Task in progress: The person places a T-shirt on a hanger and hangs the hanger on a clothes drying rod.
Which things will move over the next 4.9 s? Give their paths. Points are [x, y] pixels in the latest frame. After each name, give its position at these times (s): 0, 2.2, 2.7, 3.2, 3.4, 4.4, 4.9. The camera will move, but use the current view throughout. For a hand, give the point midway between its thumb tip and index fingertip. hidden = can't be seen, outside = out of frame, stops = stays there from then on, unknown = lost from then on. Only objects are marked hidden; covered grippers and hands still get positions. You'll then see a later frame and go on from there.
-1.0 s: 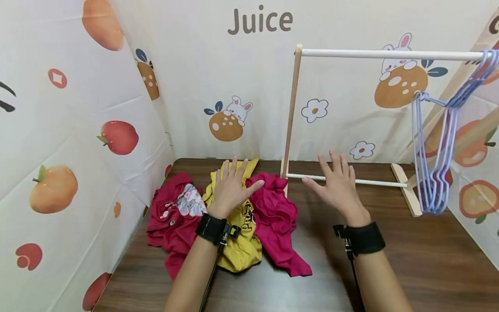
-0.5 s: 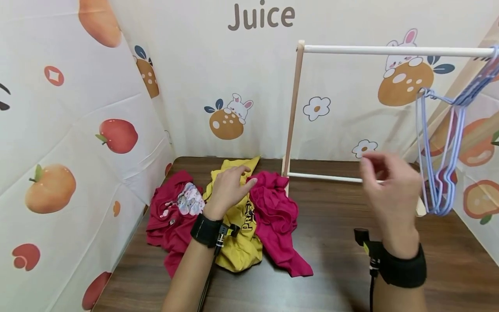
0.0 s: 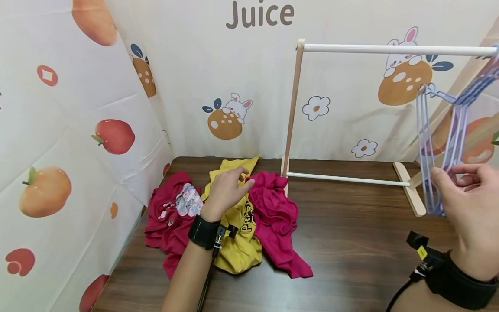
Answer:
magenta T-shirt: [276, 218] [276, 218] [274, 214] [268, 209] [268, 209] [272, 216] [268, 212]
blue wire hanger: [444, 143] hidden hidden hidden [344, 186] [297, 180] [280, 179]
left hand: [252, 178] [259, 200] [259, 174] [236, 162] [233, 160] [256, 169] [256, 169]

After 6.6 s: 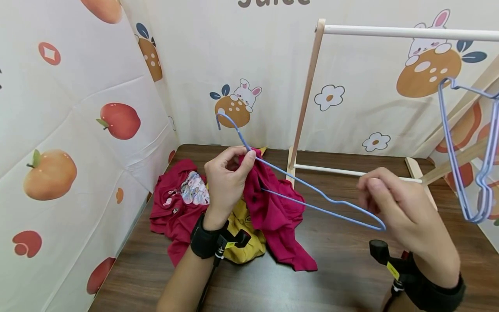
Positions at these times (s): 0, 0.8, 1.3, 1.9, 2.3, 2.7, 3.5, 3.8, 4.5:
magenta T-shirt: [275, 211] [270, 205] [269, 201] [274, 205] [284, 206] [295, 209] [303, 213] [299, 214] [299, 200]
blue wire hanger: [269, 176] [263, 176] [265, 173] [261, 169] [250, 158] [248, 160] [278, 175] [280, 175] [260, 162]
left hand: [254, 153] [247, 149] [248, 150] [239, 147] [230, 143] [230, 147] [273, 168] [275, 166] [253, 153]
right hand: [362, 193] [273, 221] [264, 230] [287, 228] [322, 224] [346, 218] [325, 194] [309, 192] [334, 197]

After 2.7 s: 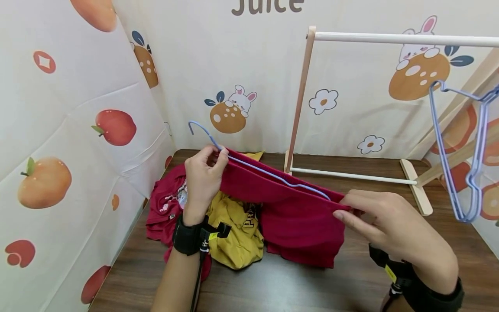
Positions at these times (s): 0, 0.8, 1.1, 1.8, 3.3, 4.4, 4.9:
magenta T-shirt: [290, 212] [298, 216] [295, 217] [294, 204] [359, 205] hidden hidden
blue wire hanger: [243, 164] [273, 179] [275, 178] [255, 166] [307, 145] hidden hidden
left hand: [225, 152] [268, 171] [270, 169] [248, 157] [252, 159] [247, 154] [249, 155]
right hand: [341, 220] [320, 197] [304, 195] [328, 200] unknown

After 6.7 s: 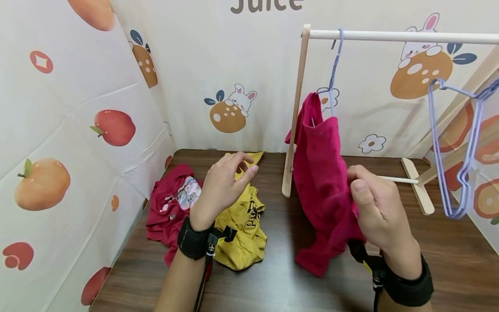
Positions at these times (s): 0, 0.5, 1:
right hand: [352, 181] [397, 172] [485, 160]

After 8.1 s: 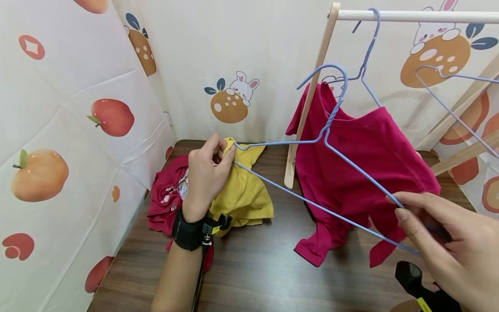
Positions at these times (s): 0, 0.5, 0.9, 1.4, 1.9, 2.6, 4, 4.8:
yellow printed T-shirt: [240, 191] [241, 187] [246, 185] [250, 193] [251, 197] [249, 193] [258, 210] [255, 217]
blue wire hanger: [326, 169] [311, 168] [301, 168] [277, 172] [268, 178] [253, 158] [248, 152] [217, 154]
left hand: [229, 150] [236, 153] [259, 167] [259, 172] [261, 174] [244, 155] [228, 153] [201, 156]
right hand: [401, 209] [377, 218] [362, 221] [342, 216] [329, 215] [372, 217] [286, 236] [340, 204]

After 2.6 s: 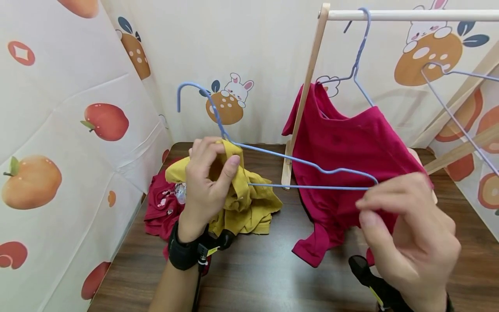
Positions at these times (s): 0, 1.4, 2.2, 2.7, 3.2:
yellow printed T-shirt: [242, 195] [252, 212] [248, 220] [264, 219] [265, 224]
blue wire hanger: [246, 160] [240, 155] [209, 157] [234, 165] [251, 173]
left hand: [236, 157] [220, 156] [193, 159] [228, 173] [248, 178]
right hand: [365, 217] [282, 237] [333, 205] [347, 196] [317, 191]

